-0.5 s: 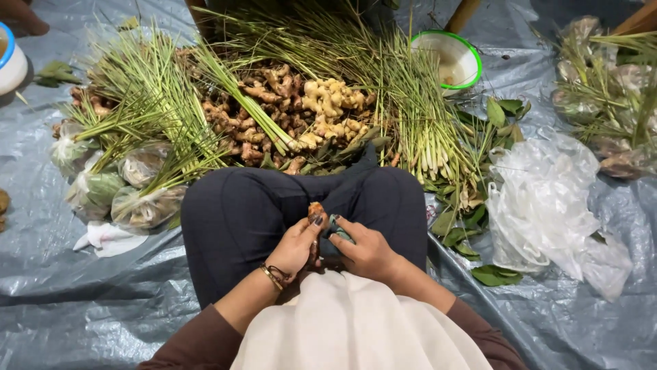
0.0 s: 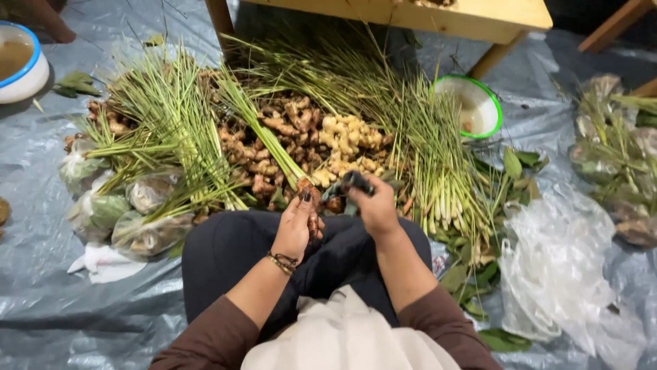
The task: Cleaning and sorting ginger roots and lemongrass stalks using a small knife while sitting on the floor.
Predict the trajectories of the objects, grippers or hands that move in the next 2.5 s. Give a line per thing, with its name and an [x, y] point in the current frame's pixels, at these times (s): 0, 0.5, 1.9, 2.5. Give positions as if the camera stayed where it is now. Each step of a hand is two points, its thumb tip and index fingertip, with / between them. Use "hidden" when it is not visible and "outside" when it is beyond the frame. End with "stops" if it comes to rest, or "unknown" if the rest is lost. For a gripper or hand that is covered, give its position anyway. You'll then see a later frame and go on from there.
reddish-brown ginger root: [309, 199] [316, 152] [311, 177] [334, 183]
small dark-handled knife: [354, 184] [328, 147] [328, 157] [340, 161]
left hand: [306, 196]/[316, 199] [319, 163]/[321, 157] [318, 187]/[315, 176] [335, 194]/[332, 184]
right hand: [349, 192]/[350, 187] [332, 148]/[328, 163] [322, 168]/[323, 146] [344, 151]/[342, 158]

